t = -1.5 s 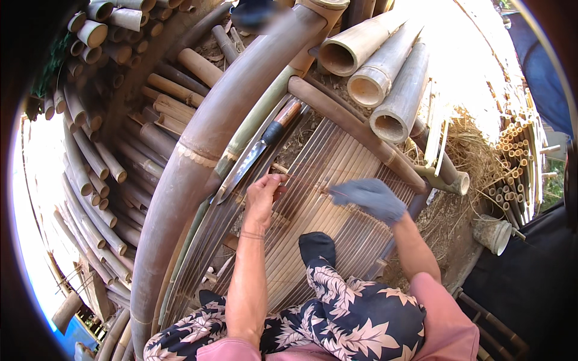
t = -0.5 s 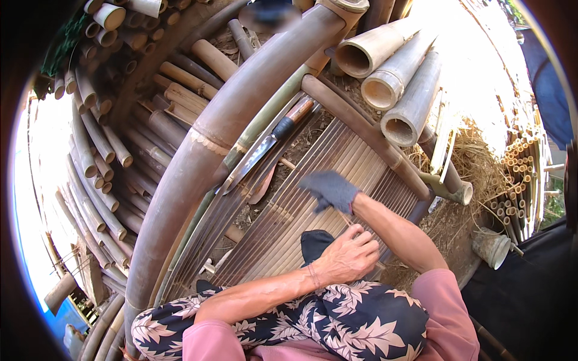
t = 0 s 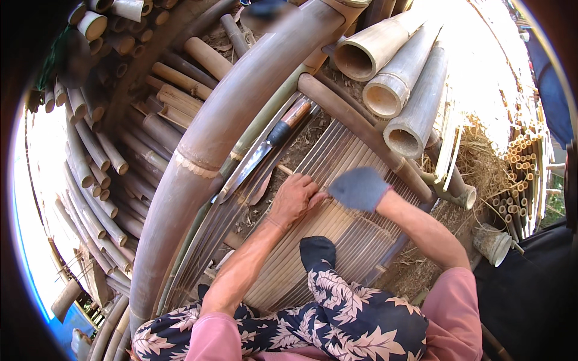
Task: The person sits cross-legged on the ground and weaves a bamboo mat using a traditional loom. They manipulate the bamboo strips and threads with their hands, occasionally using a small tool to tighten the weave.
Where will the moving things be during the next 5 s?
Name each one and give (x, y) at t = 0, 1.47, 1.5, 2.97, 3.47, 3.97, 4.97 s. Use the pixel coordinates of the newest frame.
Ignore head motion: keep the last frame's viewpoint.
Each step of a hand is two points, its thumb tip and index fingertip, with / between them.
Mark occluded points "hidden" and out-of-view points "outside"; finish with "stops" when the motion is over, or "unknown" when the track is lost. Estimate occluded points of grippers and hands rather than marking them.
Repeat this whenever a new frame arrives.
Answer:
machete knife with wooden handle: (266, 147) (266, 147) (266, 147) (381, 185) (419, 190) (396, 184) (392, 184)
thin orange binding string: (326, 191) hidden hidden hidden hidden hidden (286, 167)
long thin bamboo slat: hidden (236, 244) (238, 243) (246, 215) (249, 238) stops
left hand: (322, 196)/(311, 193) (239, 252)/(232, 250) (239, 251)/(233, 249) (270, 222)/(251, 208) (321, 198)/(321, 191) (332, 283)/(328, 280) (280, 169)/(280, 174)
right hand: (332, 190)/(343, 189) (305, 140)/(304, 130) (306, 139)/(307, 130) (398, 206)/(400, 198) (424, 223)/(427, 214) (409, 208)/(419, 192) (294, 165)/(295, 165)

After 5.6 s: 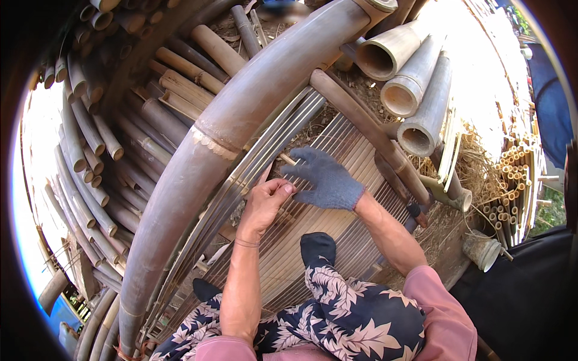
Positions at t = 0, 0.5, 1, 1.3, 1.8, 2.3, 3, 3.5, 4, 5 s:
thin orange binding string: (294, 188) (381, 202) (305, 170) (305, 171) (310, 160) (322, 176) hidden hidden hidden hidden
thin orange binding string: hidden hidden hidden hidden hidden hidden hidden hidden (229, 272) (221, 251)
left hand: (288, 183)/(290, 185) (281, 160)/(279, 160) (292, 173)/(288, 173) (299, 180)/(282, 163) (315, 179)/(291, 167) (315, 182)/(291, 169) (264, 260)/(265, 245) (244, 277)/(243, 273) (212, 278)/(211, 272) (218, 256)/(218, 245)
right hand: (296, 187)/(297, 172) (496, 247)/(498, 242) (321, 177)/(326, 165) (312, 176)/(324, 183) (322, 142)/(333, 154) (327, 179)/(336, 181) (413, 212)/(407, 213) (348, 254)/(349, 246) (240, 289)/(248, 282) (224, 249)/(229, 245)

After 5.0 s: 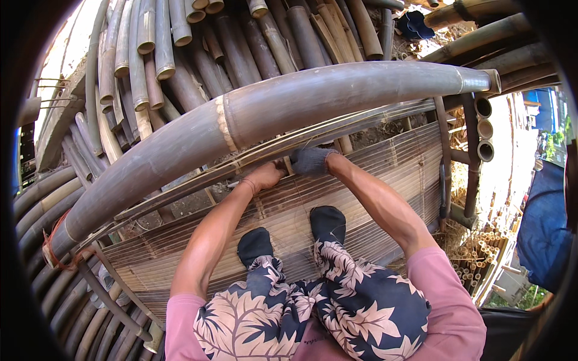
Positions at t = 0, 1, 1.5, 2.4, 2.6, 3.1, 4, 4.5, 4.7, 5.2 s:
thin orange binding string: (287, 170) (316, 169) (291, 170) (288, 174) (302, 190) (368, 220) (303, 189) (305, 174) (287, 196) hidden
left hand: (284, 171)/(281, 163) (251, 186)/(249, 185) (277, 174)/(274, 168) (284, 181)/(282, 182) (290, 183)/(293, 189) (283, 174)/(278, 170) (284, 178)/(282, 172) (285, 178)/(284, 182) (286, 179)/(286, 179) (221, 207)/(225, 196)
right hand: (298, 167)/(300, 167) (377, 161)/(378, 157) (306, 161)/(308, 161) (299, 185)/(298, 174) (315, 203)/(312, 193) (486, 287)/(482, 287) (314, 191)/(320, 202) (320, 171)/(323, 177) (297, 200)/(305, 206) (360, 168)/(359, 178)

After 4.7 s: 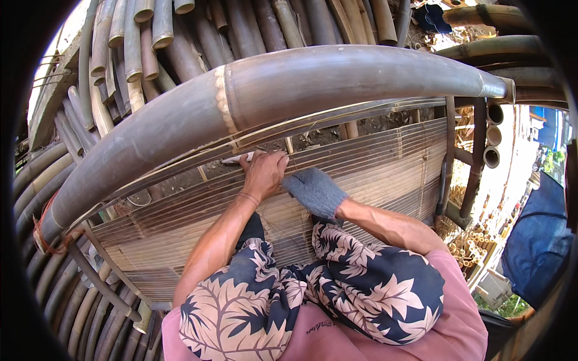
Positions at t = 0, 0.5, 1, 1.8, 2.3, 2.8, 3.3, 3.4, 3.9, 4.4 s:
thin orange binding string: hidden (281, 169) (283, 181) (241, 160) (216, 167) (245, 216) (326, 211) (321, 205) (217, 177) (222, 180)
left hand: (285, 160)/(285, 160) (214, 186)/(218, 176) (227, 210)/(232, 202) (186, 180)/(189, 173) (210, 168)/(210, 168) (192, 180)/(199, 179) (208, 186)/(203, 177) (209, 183)/(206, 177) (186, 181)/(191, 180) (210, 181)/(211, 184)
right hand: (296, 184)/(304, 191) (364, 155)/(361, 166) (344, 182)/(344, 163) (314, 141)/(319, 144) (219, 168)/(225, 165) (327, 248)/(321, 251) (446, 283)/(456, 282) (426, 256)/(438, 248) (249, 172)/(251, 170) (233, 189)/(239, 179)

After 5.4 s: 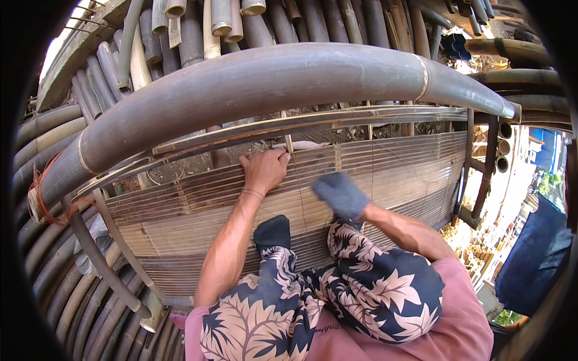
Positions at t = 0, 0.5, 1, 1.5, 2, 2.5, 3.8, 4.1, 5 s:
thin orange binding string: hidden hidden hidden (236, 202) (176, 176) (166, 178) (234, 218) (331, 217) (142, 225)
left hand: (285, 155)/(284, 159) (207, 185)/(210, 175) (217, 226)/(223, 215) (227, 206)/(225, 203) (130, 181)/(132, 185) (154, 179)/(156, 183) (151, 188)/(147, 175) (175, 214)/(172, 204) (130, 223)/(134, 233)
right hand: (303, 180)/(310, 190) (353, 153)/(353, 166) (399, 157)/(406, 134) (244, 222)/(242, 206) (242, 164)/(254, 157) (171, 182)/(178, 179) (319, 275)/(337, 280) (478, 290)/(472, 290) (148, 230)/(156, 224)

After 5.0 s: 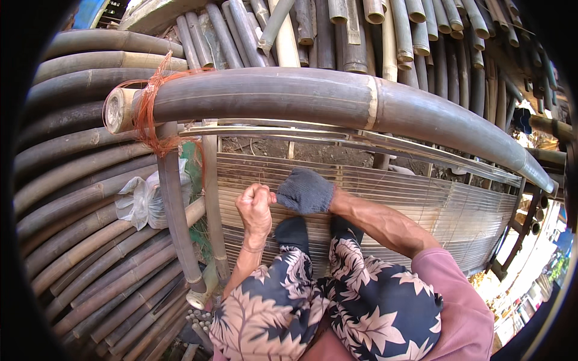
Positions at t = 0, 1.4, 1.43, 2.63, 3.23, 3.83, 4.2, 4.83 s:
thin orange binding string: (275, 195) (306, 162) (311, 175) (291, 154) (341, 222) (355, 227) (295, 185) hidden
left hand: (263, 189)/(266, 200) (292, 168)/(289, 168) (301, 178)/(298, 178) (286, 145)/(282, 145) (282, 159)/(269, 137) (335, 236)/(329, 236) (300, 224)/(299, 220) (264, 147)/(260, 153)
right hand: (277, 203)/(286, 199) (413, 204)/(428, 168) (398, 209)/(416, 167) (306, 145)/(303, 142) (361, 247)/(359, 241) (490, 238)/(495, 226) (288, 154)/(293, 165) (299, 163)/(308, 169)

